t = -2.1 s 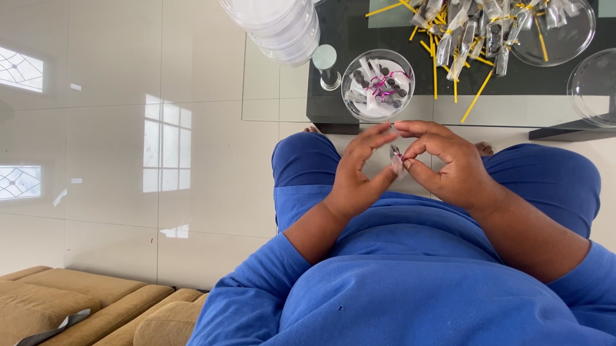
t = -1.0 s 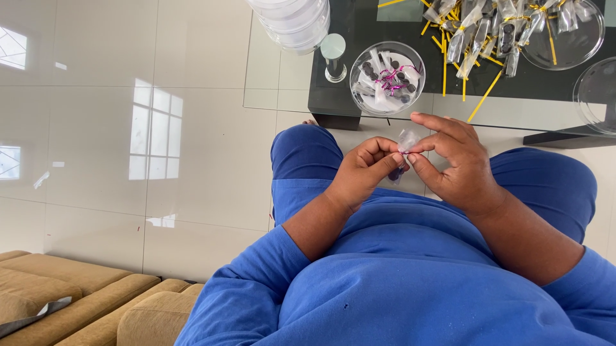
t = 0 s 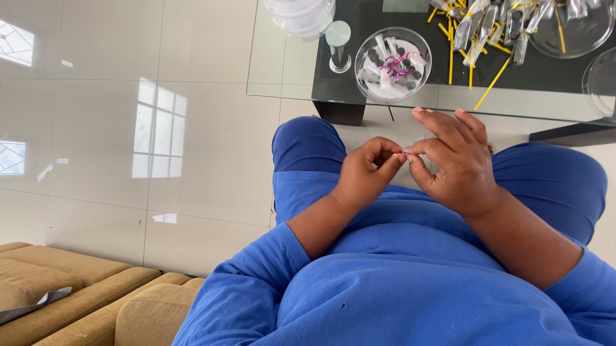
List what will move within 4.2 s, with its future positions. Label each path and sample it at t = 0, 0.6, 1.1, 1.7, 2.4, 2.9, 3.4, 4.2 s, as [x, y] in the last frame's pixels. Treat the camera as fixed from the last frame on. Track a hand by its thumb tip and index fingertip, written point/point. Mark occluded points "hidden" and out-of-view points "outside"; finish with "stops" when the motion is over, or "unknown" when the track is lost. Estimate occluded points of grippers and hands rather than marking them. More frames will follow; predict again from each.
clear candy packet with pink twist tie: [403, 154] [394, 165] [392, 169] [391, 163] [395, 170] stops
left hand: [402, 156]/[400, 153] [390, 162]/[392, 158] [384, 167]/[392, 161] [386, 166]/[384, 154] [388, 170]/[394, 157] [392, 164]/[396, 158] [387, 165]/[391, 170] [392, 169]/[397, 169]
right hand: [409, 151]/[415, 154] [401, 170]/[405, 161] [403, 164]/[405, 169] [405, 169]/[410, 172] [405, 168]/[407, 172] [407, 169]/[407, 175] [411, 166]/[410, 169] [405, 173]/[407, 171]

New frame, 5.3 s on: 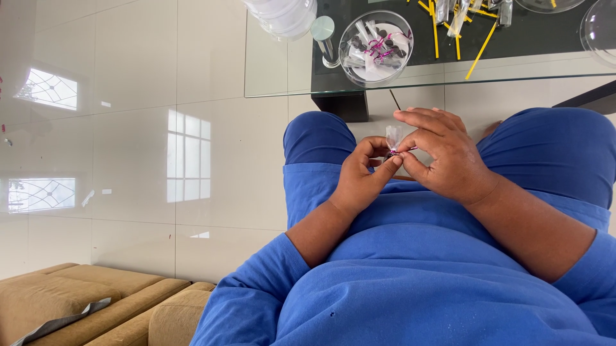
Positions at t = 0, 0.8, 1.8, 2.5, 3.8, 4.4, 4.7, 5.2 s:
clear candy packet with pink twist tie: [393, 150] [396, 153] [393, 150] [386, 148] [379, 146] [373, 136] [411, 46] [383, 48]
left hand: [401, 157]/[392, 146] [391, 161]/[403, 148] [383, 152]/[395, 145] [382, 151]/[388, 148] [378, 146]/[376, 145] [366, 137]/[374, 128] [347, 131]/[360, 124] [357, 129]/[367, 124]
right hand: [399, 151]/[403, 152] [399, 151]/[400, 152] [400, 154]/[402, 154] [397, 155]/[398, 145] [387, 159]/[392, 144] [373, 151]/[382, 142] [415, 67]/[418, 61] [392, 58]/[395, 61]

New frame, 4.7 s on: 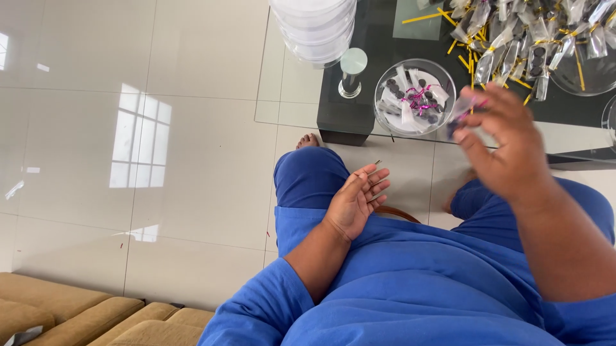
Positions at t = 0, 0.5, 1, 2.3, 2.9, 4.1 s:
clear candy packet with pink twist tie: [462, 112] [420, 99] [405, 103] [411, 110] [411, 110] hidden
clear candy packet with pink twist tie: hidden [483, 2] [483, 2] [483, 2] [482, 1] [390, 197]
left hand: [363, 174]/[375, 166] [374, 173]/[383, 168] [378, 171]/[386, 165] [383, 172]/[389, 167] [388, 172]/[395, 167] [383, 199]/[395, 201]
right hand: [459, 132]/[461, 125] [427, 111]/[426, 113] [401, 114]/[404, 117] [448, 98]/[445, 86] [486, 7]/[486, 6] [396, 197]/[388, 188]

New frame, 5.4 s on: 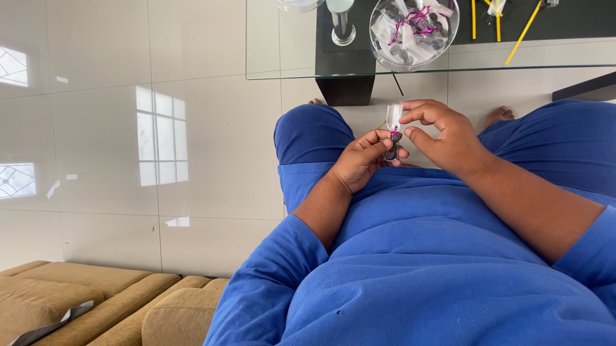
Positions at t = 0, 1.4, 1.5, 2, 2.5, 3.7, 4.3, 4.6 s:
clear candy packet with pink twist tie: [394, 133] [395, 141] [396, 140] [397, 141] [398, 146] [396, 135] [393, 143] [391, 147]
right hand: [408, 128]/[403, 120] [401, 133]/[400, 135] [400, 132]/[399, 131] [405, 136]/[402, 140] [405, 149]/[404, 148] [406, 134]/[411, 134] [401, 136]/[407, 141] [400, 137]/[409, 140]

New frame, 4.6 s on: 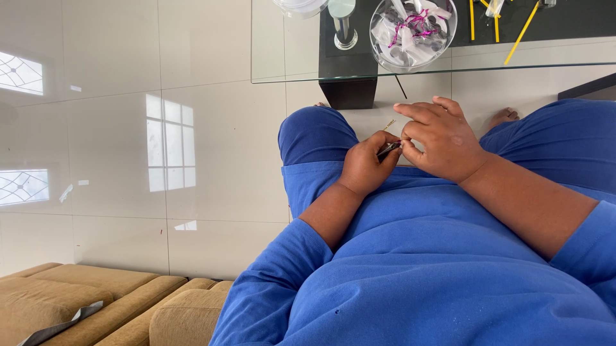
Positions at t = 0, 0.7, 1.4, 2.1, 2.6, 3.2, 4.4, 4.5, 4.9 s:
clear candy packet with pink twist tie: [393, 147] [396, 140] [407, 139] [403, 135] [410, 135] [400, 144] [385, 141] [385, 142] [397, 149]
left hand: [397, 149]/[398, 140] [388, 146]/[391, 144] [401, 144]/[402, 140] [399, 142]/[399, 136] [410, 143]/[409, 137] [397, 141]/[400, 147] [387, 141]/[389, 144] [386, 142]/[389, 144] [396, 147]/[399, 148]
right hand: [402, 138]/[411, 141] [407, 148]/[404, 149] [422, 144]/[420, 144] [416, 142]/[417, 137] [420, 139]/[421, 141] [416, 147]/[417, 149] [414, 141]/[408, 128] [408, 148]/[405, 128] [406, 148]/[408, 138]

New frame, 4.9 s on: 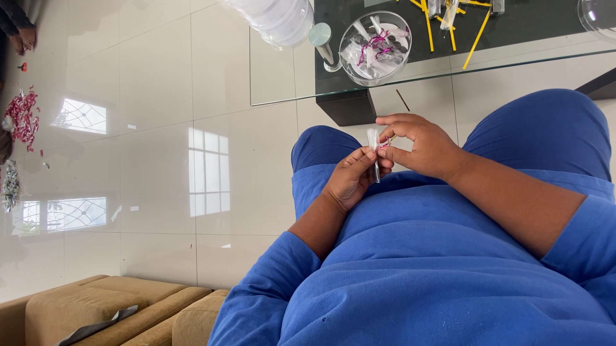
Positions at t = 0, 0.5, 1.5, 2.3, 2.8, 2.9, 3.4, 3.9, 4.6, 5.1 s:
clear candy packet with pink twist tie: [374, 153] [377, 161] [374, 160] [380, 157] [375, 154] [376, 153] [383, 147] [386, 152] [384, 142] [380, 156]
left hand: [375, 152]/[378, 152] [378, 152]/[379, 158] [376, 156]/[379, 158] [382, 149]/[381, 157] [377, 148]/[379, 152] [377, 150]/[377, 154] [376, 150]/[366, 135] [349, 140]/[370, 126] [375, 147]/[409, 156] [367, 146]/[385, 138]
right hand: [380, 151]/[382, 142] [381, 156]/[385, 155] [381, 157]/[387, 154] [386, 154]/[391, 155] [378, 159]/[384, 144] [379, 158]/[384, 152] [390, 143]/[395, 147] [387, 146]/[394, 145] [391, 138]/[395, 141] [385, 149]/[388, 150]

